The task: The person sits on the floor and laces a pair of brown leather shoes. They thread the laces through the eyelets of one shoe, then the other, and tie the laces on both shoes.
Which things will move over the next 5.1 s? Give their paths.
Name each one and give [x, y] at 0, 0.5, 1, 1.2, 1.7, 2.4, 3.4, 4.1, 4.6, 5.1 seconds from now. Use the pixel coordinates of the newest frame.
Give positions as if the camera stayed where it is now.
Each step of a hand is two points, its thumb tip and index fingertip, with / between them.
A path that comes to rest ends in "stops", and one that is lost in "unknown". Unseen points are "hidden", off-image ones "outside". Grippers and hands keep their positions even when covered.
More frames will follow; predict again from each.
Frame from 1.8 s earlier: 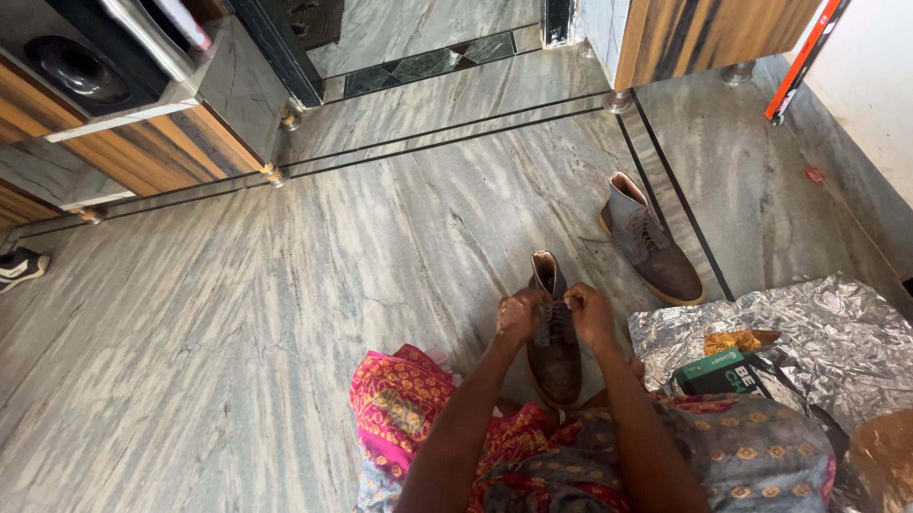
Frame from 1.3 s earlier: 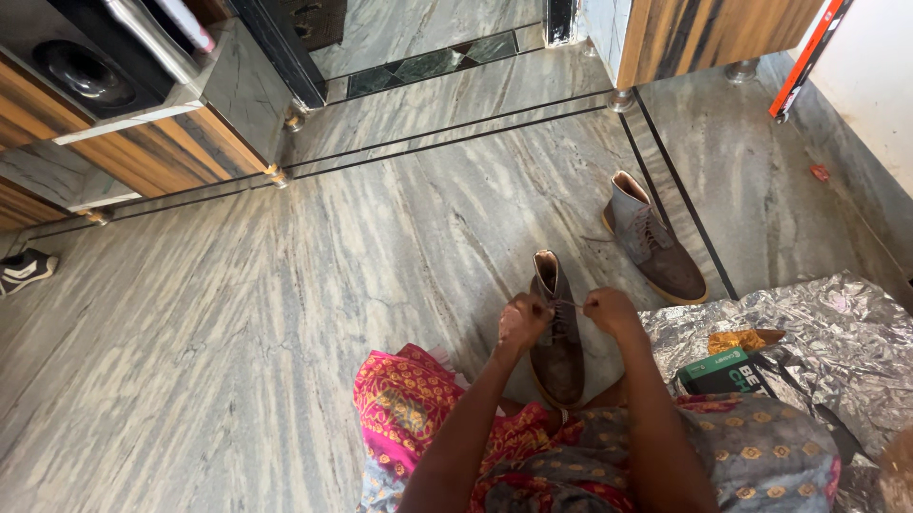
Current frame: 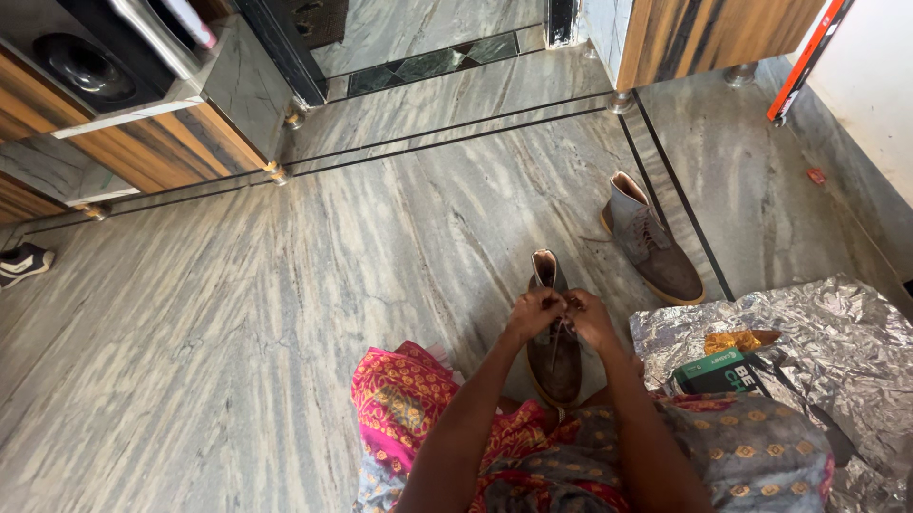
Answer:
brown leather ankle boot: [553, 339] [553, 339] [553, 339] [553, 339] [555, 340] [552, 341] [521, 314] [521, 301] [511, 298] [502, 294]
brown leather ankle boot: [651, 244] [651, 244] [651, 244] [651, 244] [651, 244] [651, 244] [651, 244] [645, 224] [649, 233] [625, 248]
brown shoelace: [559, 311] [558, 310] [557, 309] [557, 310] [559, 310] [552, 306] [506, 286] stops
left hand: [561, 307]/[559, 302] [560, 311]/[560, 301] [557, 309]/[557, 298] [557, 309]/[556, 298] [555, 309]/[549, 296] [546, 289]/[533, 288] [537, 359]/[529, 337] [549, 375]/[552, 359] unknown
right hand: [563, 307]/[558, 299] [563, 309]/[562, 296] [560, 306]/[559, 301] [559, 307]/[557, 299] [559, 308]/[554, 299] [555, 307]/[560, 288] [541, 326]/[543, 307] [661, 271]/[658, 246] [664, 250]/[694, 239] [631, 281]/[653, 265]

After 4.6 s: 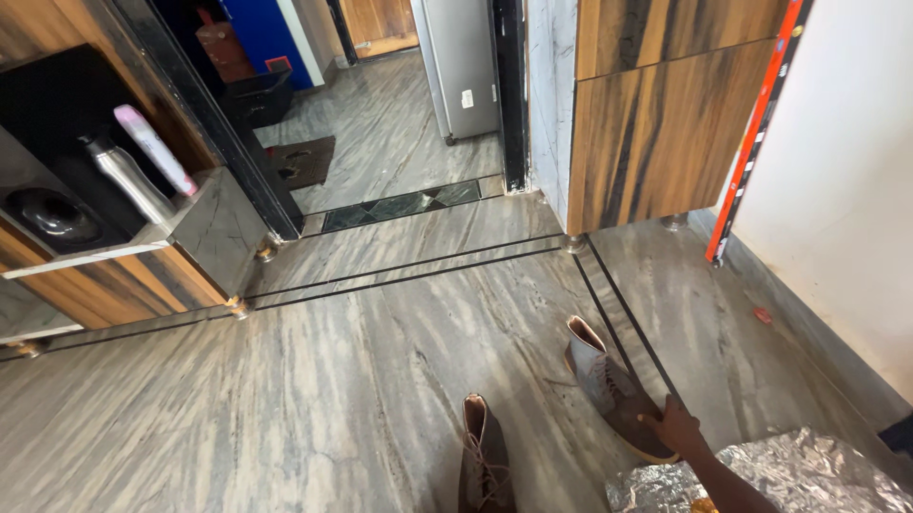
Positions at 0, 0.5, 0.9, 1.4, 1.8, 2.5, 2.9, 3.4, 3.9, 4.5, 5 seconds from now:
brown leather ankle boot: [475, 484] [464, 479] [455, 476] [453, 501] stops
brown leather ankle boot: [616, 395] [595, 409] [515, 470] [516, 501] [514, 498] outside outside outside outside outside [541, 512]
brown shoelace: [609, 379] [609, 379] [609, 379] [609, 379] [510, 479] [509, 479] [517, 484] [524, 502] [542, 503] [533, 491] [533, 491]
right hand: [634, 412]/[662, 399] [606, 447]/[626, 426] outside/[552, 497] [553, 483]/[547, 437] [514, 493]/[519, 463] [515, 470]/[517, 465] [522, 466]/[525, 459] [549, 502]/[544, 498] [620, 438]/[615, 435] [574, 472]/[564, 460] [553, 485]/[542, 457]

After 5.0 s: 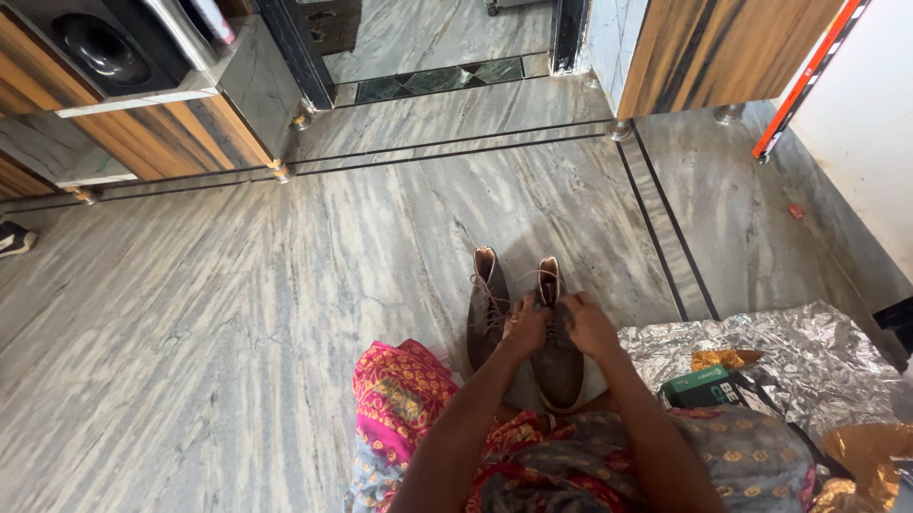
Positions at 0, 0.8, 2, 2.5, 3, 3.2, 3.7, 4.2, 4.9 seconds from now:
brown shoelace: [551, 322] [552, 316] [550, 317] [524, 308] [554, 324] [561, 322] [568, 317] [555, 330] [571, 308]
left hand: [540, 328]/[551, 315] [558, 323]/[557, 311] [548, 352]/[561, 350] [484, 309]/[479, 296] [534, 324]/[534, 304] [550, 324]/[553, 295] [565, 305]/[573, 297] [542, 306]/[554, 294] [528, 322]/[540, 296]
right hand: [569, 321]/[563, 300] [558, 322]/[563, 317] [577, 325]/[559, 302] [545, 320]/[553, 307] [573, 296]/[566, 299] [568, 313]/[559, 312] [575, 316]/[568, 306] [574, 328]/[570, 330] [555, 323]/[548, 306]

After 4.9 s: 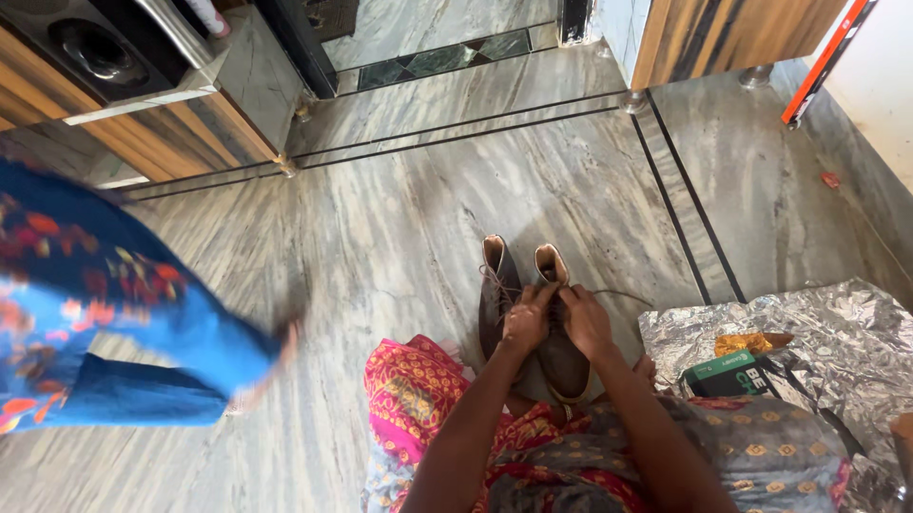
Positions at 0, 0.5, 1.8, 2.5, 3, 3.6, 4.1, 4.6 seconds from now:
brown shoelace: [585, 295] [572, 300] [573, 303] [577, 307] [570, 315] [583, 307] [583, 303] [538, 314]
left hand: [541, 311]/[552, 284] [558, 309]/[561, 305] [549, 313]/[562, 291] [590, 293]/[592, 296] [562, 312]/[566, 300] [564, 322]/[569, 297] [580, 312]/[577, 309] [469, 275]/[447, 244]
right hand: [569, 310]/[561, 293] [578, 303]/[573, 287] [588, 294]/[588, 300] [585, 304]/[581, 292] [582, 308]/[565, 281] [595, 302]/[589, 285] [597, 304]/[593, 286] [572, 311]/[574, 298]

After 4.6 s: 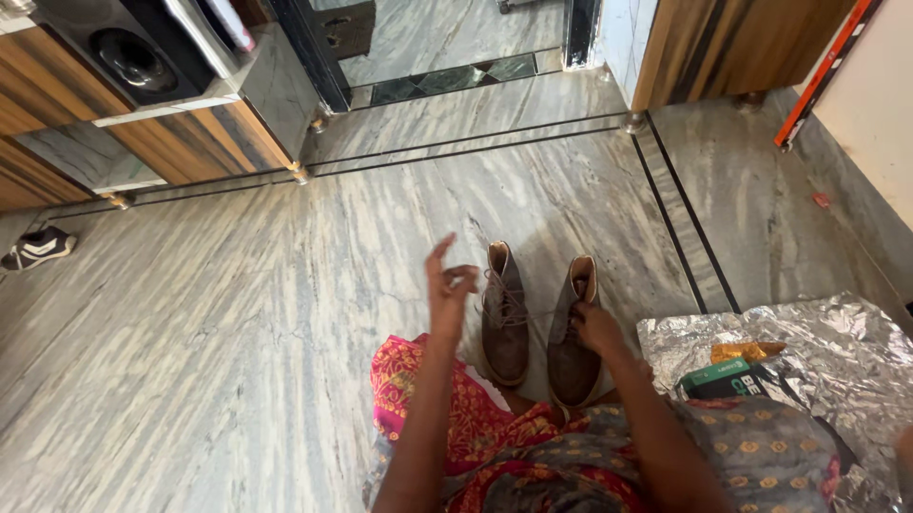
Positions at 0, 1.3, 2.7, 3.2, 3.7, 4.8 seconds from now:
brown shoelace: [542, 312] [582, 315] [576, 324] [572, 325] [553, 303] [601, 311]
left hand: [478, 273]/[457, 243] [562, 331]/[567, 325] [418, 348]/[415, 334] [484, 368]/[487, 362] [488, 388]/[491, 381] [555, 392]/[551, 358]
right hand: [573, 318]/[575, 306] [581, 301]/[574, 296] [632, 276]/[615, 275] [585, 298]/[574, 290] [554, 251]/[550, 254] [631, 261]/[626, 260]

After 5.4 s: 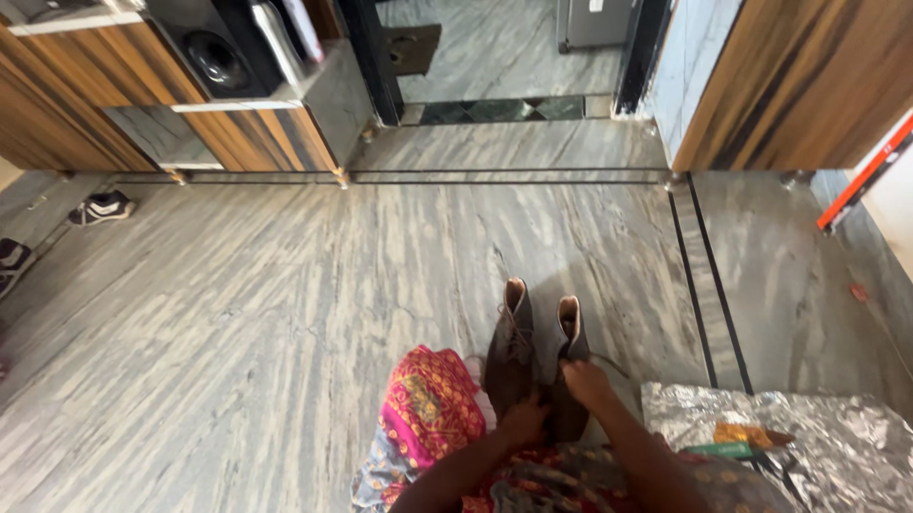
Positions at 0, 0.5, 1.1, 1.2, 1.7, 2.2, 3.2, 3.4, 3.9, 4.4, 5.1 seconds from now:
brown shoelace: [599, 362] [600, 357] [580, 358] [579, 358] [578, 361] [569, 366] [511, 353] [528, 359] [563, 383] [584, 401] [580, 393]
left hand: [552, 433]/[559, 403] [555, 422]/[562, 398] [568, 379]/[571, 359] [573, 376]/[575, 356] [562, 376]/[564, 367] [567, 368]/[568, 368] [441, 306]/[417, 261] [469, 324]/[455, 284] [539, 380]/[545, 362] [592, 376]/[592, 385] [617, 440]/[624, 431]
right hand: [564, 368]/[561, 368] [555, 364]/[553, 355] [590, 353]/[581, 347] [590, 356]/[583, 350] [595, 366]/[580, 346] [594, 371]/[581, 349] [556, 368]/[553, 357] [559, 371]/[557, 365] [582, 390]/[573, 384] [591, 419]/[577, 411] [584, 382]/[580, 380]

